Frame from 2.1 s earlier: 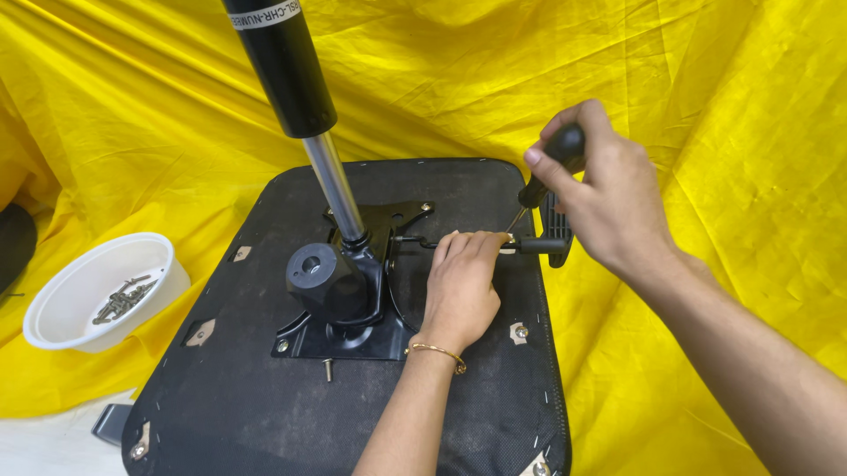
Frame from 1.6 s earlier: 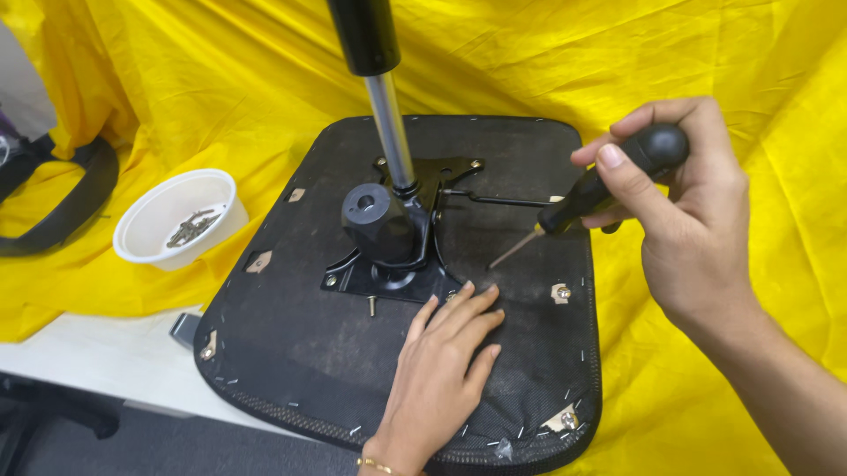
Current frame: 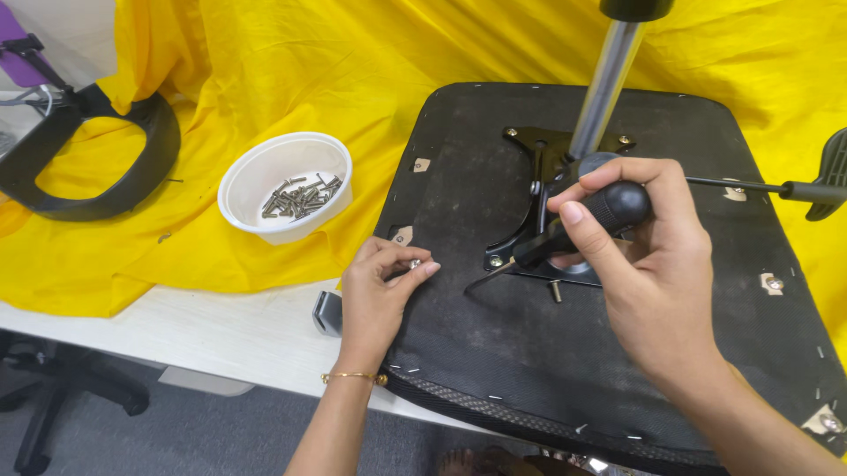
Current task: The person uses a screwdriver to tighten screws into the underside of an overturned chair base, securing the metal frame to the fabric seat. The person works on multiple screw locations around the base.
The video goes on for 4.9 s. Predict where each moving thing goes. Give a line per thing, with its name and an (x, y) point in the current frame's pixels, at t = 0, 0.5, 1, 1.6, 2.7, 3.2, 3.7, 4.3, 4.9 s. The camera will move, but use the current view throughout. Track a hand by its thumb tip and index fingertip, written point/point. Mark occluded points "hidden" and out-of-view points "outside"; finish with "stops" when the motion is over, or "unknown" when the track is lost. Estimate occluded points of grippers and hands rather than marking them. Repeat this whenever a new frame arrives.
black-handled screwdriver: (562, 235) (499, 230) (466, 211) (456, 203) (419, 185) (367, 164) (366, 168) (368, 163) (375, 167)
small metal screw: (414, 264) (386, 233) (377, 236) (391, 232) (404, 245) stops
left hand: (433, 268)/(426, 256) (395, 236)/(384, 228) (390, 239)/(377, 232) (403, 237)/(392, 227) (413, 252)/(409, 241) stops
right hand: (571, 210)/(591, 180) (510, 202)/(532, 182) (477, 179)/(500, 162) (467, 176)/(487, 160) (420, 163)/(436, 142) (354, 155)/(355, 143) (354, 157)/(361, 148) (358, 170)/(365, 152) (366, 168)/(374, 150)

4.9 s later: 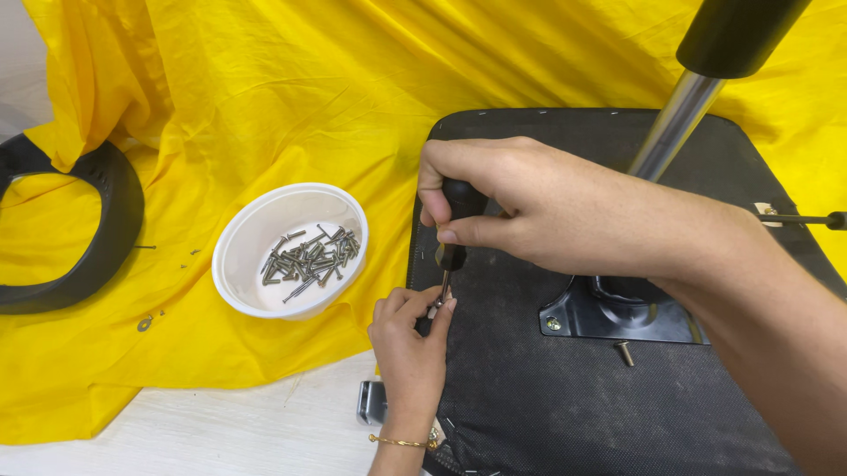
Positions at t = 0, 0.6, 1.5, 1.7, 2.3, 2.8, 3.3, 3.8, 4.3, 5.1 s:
black-handled screwdriver: (455, 238) (447, 231) (434, 225) (443, 224) (453, 217) (443, 219) (469, 212) (416, 207) (423, 236) (460, 214)
left hand: (454, 304)/(444, 293) (460, 302)/(444, 294) (449, 302)/(440, 295) (446, 303)/(442, 292) (446, 301)/(423, 287) (450, 304)/(430, 298) (448, 306)/(431, 296) (456, 310)/(436, 297) (444, 302)/(435, 294) (457, 305)/(436, 289)
right hand: (444, 241)/(449, 216) (443, 259)/(432, 198) (398, 226)/(416, 188) (420, 207)/(444, 186) (423, 206)/(447, 176) (414, 223)/(381, 191) (459, 211)/(428, 152) (381, 217)/(390, 179) (392, 240)/(344, 208) (429, 205)/(418, 129)

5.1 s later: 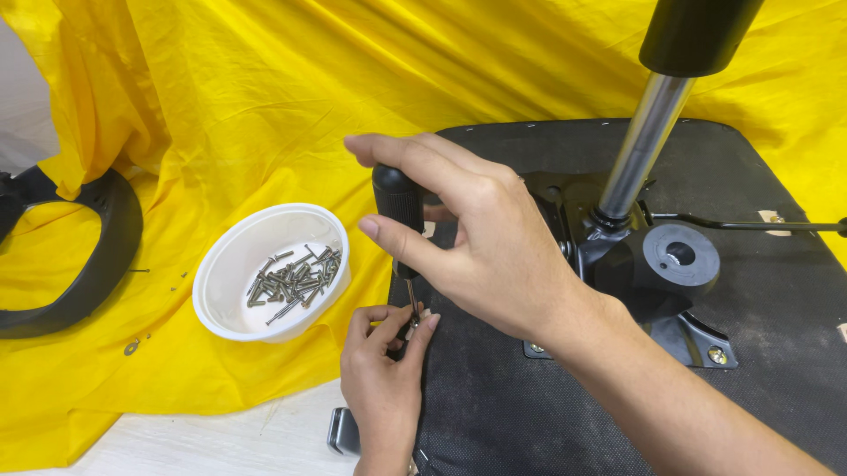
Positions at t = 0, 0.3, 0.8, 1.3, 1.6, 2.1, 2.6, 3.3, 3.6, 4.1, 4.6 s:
black-handled screwdriver: (402, 231) (386, 241) (414, 230) (402, 237) (388, 233) (379, 244) (382, 241) (378, 245) (373, 247) (389, 239) (421, 227)
right hand: (367, 224)/(353, 145) (383, 227)/(344, 156) (386, 214)/(390, 143) (383, 215)/(395, 181) (387, 243)/(376, 174) (355, 260)/(353, 189) (352, 239)/(347, 174) (349, 254)/(345, 189) (369, 235)/(347, 187) (370, 235)/(373, 191) (409, 187)/(421, 154)

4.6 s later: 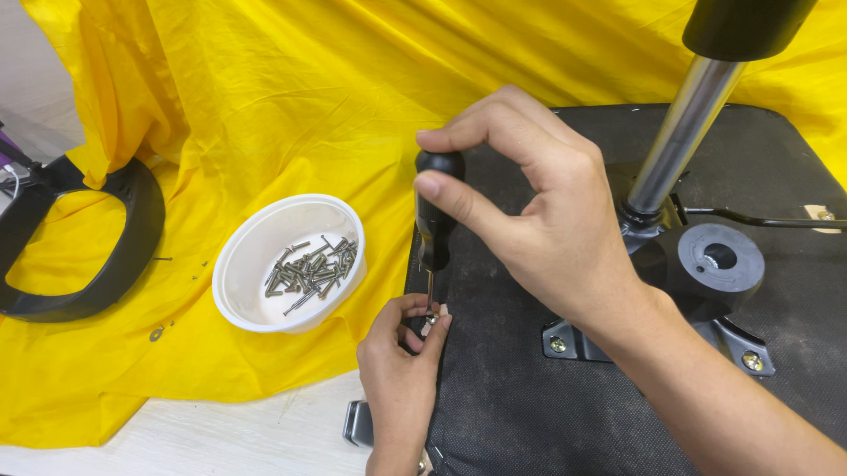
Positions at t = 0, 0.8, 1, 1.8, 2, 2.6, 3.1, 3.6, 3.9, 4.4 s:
black-handled screwdriver: (435, 225) (412, 230) (401, 243) (409, 243) (422, 235) (413, 237) (416, 235) (407, 240) (422, 239) (425, 232)
right hand: (423, 183)/(436, 147) (408, 200)/(405, 165) (379, 215)/(376, 191) (394, 218)/(372, 181) (387, 215)/(385, 173) (395, 218)/(382, 181) (404, 216)/(410, 173) (394, 226)/(394, 178) (390, 221)/(423, 187) (414, 200)/(430, 171)

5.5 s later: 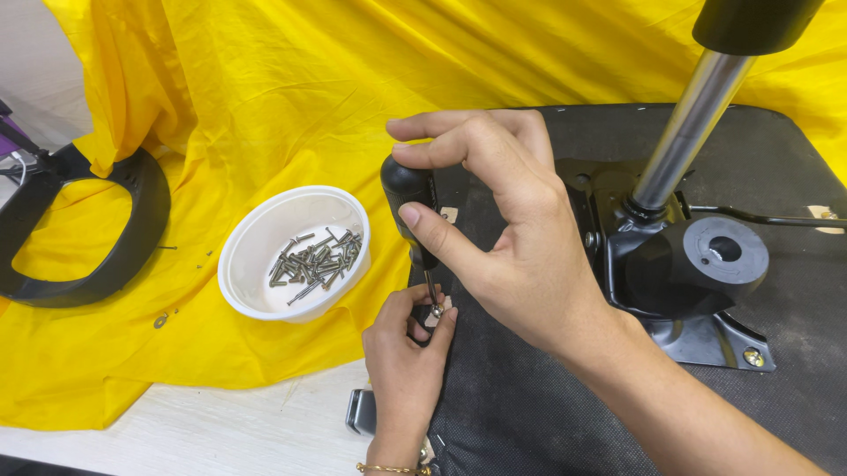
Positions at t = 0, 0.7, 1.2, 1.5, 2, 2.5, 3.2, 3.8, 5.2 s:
black-handled screwdriver: (417, 225) (433, 218) (405, 230) (408, 226) (418, 226) (433, 225) (446, 217) (403, 241) (413, 230)
right hand: (413, 221)/(412, 168) (427, 214)/(427, 163) (377, 233)/(394, 199) (372, 225)/(385, 183) (381, 230)/(397, 178) (408, 203)/(425, 158) (430, 189)/(443, 143) (381, 249)/(386, 203) (383, 238)/(401, 181)

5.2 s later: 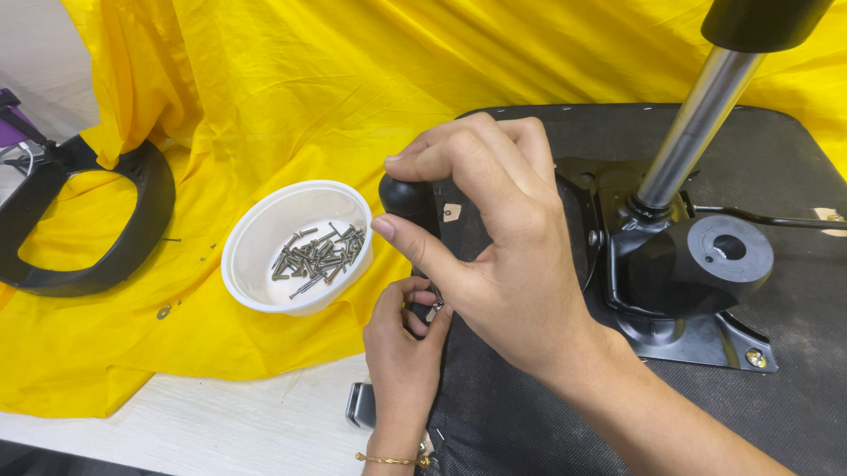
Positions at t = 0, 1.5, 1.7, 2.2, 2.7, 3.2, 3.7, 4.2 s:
black-handled screwdriver: (414, 222) (422, 221) (412, 218) (406, 224) (405, 225) (368, 220) (365, 207) (432, 201)
right hand: (384, 229)/(403, 173) (377, 212)/(404, 181) (389, 215)/(393, 176) (394, 213)/(394, 181) (369, 216)/(382, 176) (343, 208)/(337, 168) (347, 168)/(351, 140) (427, 149)/(408, 151)

